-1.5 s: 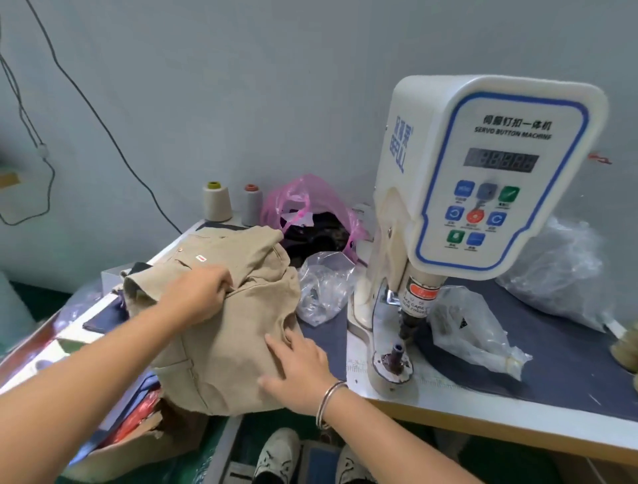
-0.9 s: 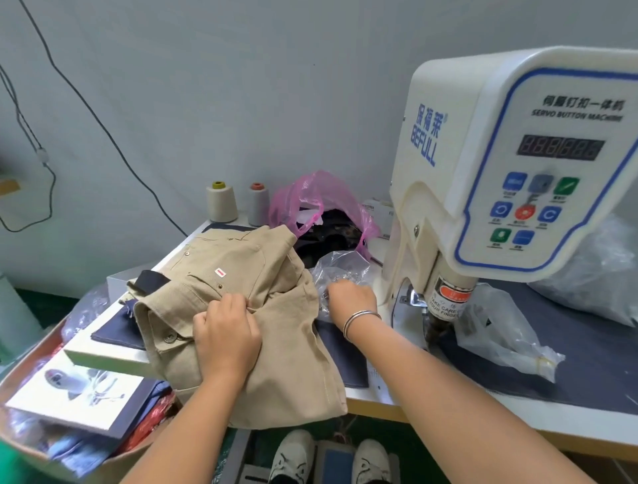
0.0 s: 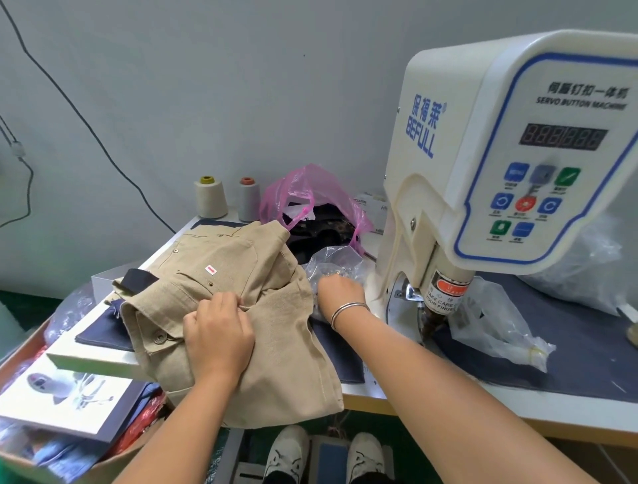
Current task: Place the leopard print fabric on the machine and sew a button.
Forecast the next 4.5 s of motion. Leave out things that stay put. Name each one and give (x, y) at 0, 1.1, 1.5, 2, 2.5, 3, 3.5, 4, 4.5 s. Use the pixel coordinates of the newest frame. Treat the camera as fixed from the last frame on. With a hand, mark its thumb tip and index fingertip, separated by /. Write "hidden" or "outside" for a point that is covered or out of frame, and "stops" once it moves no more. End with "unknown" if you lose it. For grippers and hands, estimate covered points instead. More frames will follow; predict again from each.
small metal button: hidden hidden hidden hidden (324, 336) (374, 338) (433, 340) (416, 338) (415, 345)
right hand: (317, 297)/(323, 292) (320, 324)/(318, 329) (334, 316)/(333, 320) (326, 326)/(322, 324) (337, 317)/(332, 314) (321, 326)/(321, 327) (436, 344)/(432, 340) (418, 343)/(419, 346) (499, 310)/(491, 308)

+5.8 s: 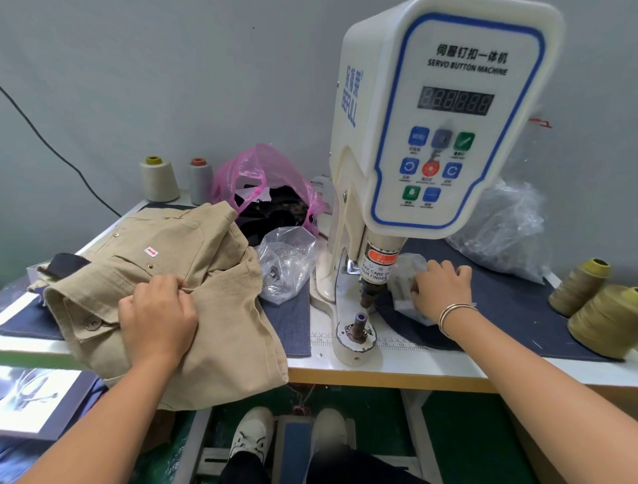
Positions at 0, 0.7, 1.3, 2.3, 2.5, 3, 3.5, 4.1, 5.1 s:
khaki shorts: (186, 312) (188, 312) (187, 311) (187, 311) (189, 310) (194, 274) stops
black fabric scraps: (267, 213) (267, 213) (267, 213) (267, 213) (267, 213) (267, 213) (278, 214) (256, 201) (277, 208)
left hand: (178, 295)/(175, 292) (177, 294)/(175, 293) (177, 295)/(175, 292) (177, 294)/(175, 291) (181, 293)/(182, 282) (264, 234)/(272, 214) (274, 238)/(262, 226) (250, 205)/(229, 193) (276, 212)/(276, 212)
right hand: (414, 284)/(417, 285) (423, 268)/(424, 274) (362, 308)/(356, 313) (370, 320)/(358, 312) (395, 308)/(378, 309) (399, 312)/(386, 318) (399, 313)/(389, 319) (397, 313)/(384, 314) (396, 312)/(384, 315)

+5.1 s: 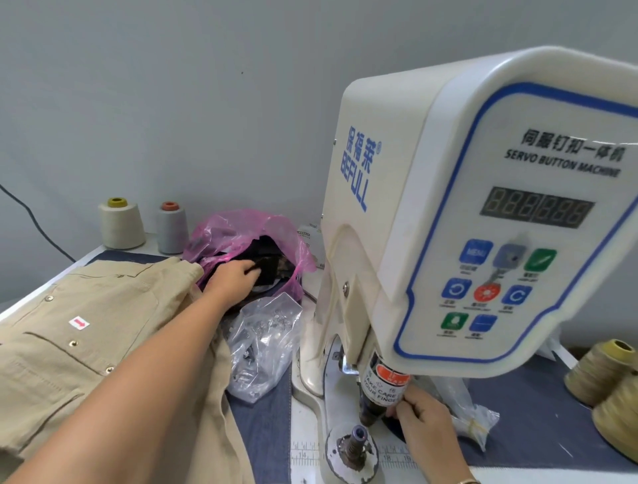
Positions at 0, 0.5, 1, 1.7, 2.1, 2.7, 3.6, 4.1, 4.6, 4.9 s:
navy fabric scrap: hidden hidden hidden (257, 258) (243, 270) (266, 267) (222, 298) stops
black fabric scraps: (257, 264) (260, 258) (258, 260) (252, 241) stops
left hand: (256, 268)/(256, 267) (248, 288)/(269, 278) (256, 288)/(249, 285) (242, 229)/(245, 236) (211, 224)/(213, 232) (220, 236)/(247, 236) (251, 274)/(263, 264) unknown

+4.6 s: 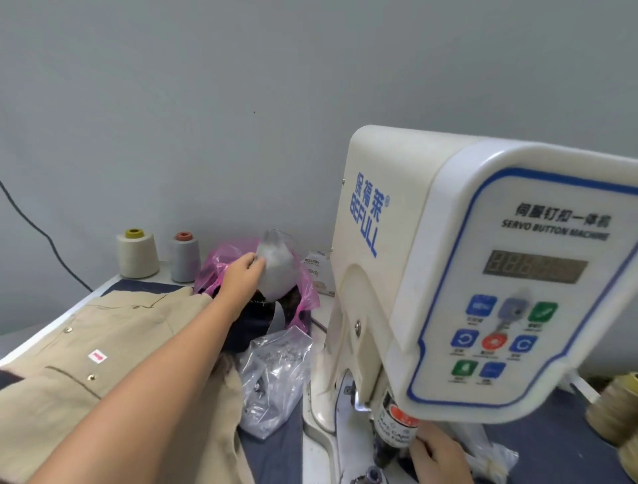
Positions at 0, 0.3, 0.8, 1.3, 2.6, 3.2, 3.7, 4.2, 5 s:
khaki shorts: (135, 399) (135, 399) (135, 399) (135, 399) (135, 399) (135, 399) (110, 470) (115, 477) outside
leopard print fabric piece: hidden (279, 271) (256, 226) (269, 297) outside outside outside outside outside

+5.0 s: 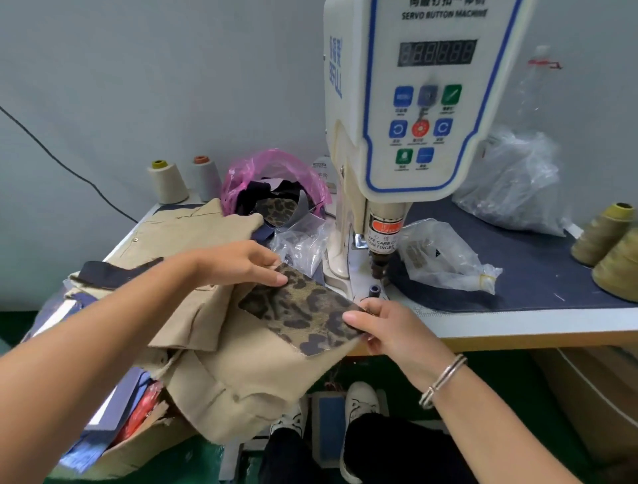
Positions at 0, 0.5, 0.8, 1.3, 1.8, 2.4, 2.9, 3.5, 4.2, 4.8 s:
khaki shorts: (239, 344) (263, 339) (265, 340) (272, 342) (273, 339) (274, 340) (270, 338) (260, 339) (260, 339) (261, 334)
leopard print fabric piece: (301, 311) (339, 303) (335, 305) (340, 305) (338, 304) (337, 304) (333, 320) (294, 316) stops
left hand: (288, 282)/(261, 280) (317, 286)/(294, 282) (312, 294)/(301, 297) (317, 288)/(303, 291) (316, 290)/(299, 292) (315, 290)/(295, 289) (309, 292)/(292, 291) (284, 283)/(276, 281) stops
right hand: (339, 314)/(343, 327) (391, 289)/(381, 292) (383, 286)/(387, 278) (392, 283)/(397, 275) (389, 284)/(398, 278) (391, 284)/(399, 277) (385, 319)/(391, 313) (444, 255)/(438, 260) (429, 250)/(428, 250) (436, 251)/(437, 252)

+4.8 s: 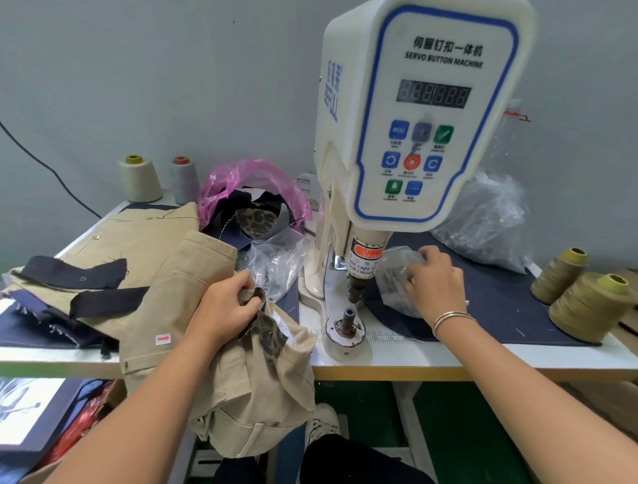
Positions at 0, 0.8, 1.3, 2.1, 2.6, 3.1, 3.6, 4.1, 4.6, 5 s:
right hand: (410, 277)/(411, 279) (355, 305)/(359, 315) (357, 301)/(350, 309) (345, 317)/(330, 308) (277, 280)/(272, 279) (272, 269)/(267, 266) (272, 269)/(268, 267) (269, 271)/(268, 277) (269, 270)/(266, 269) (265, 275)/(266, 277)

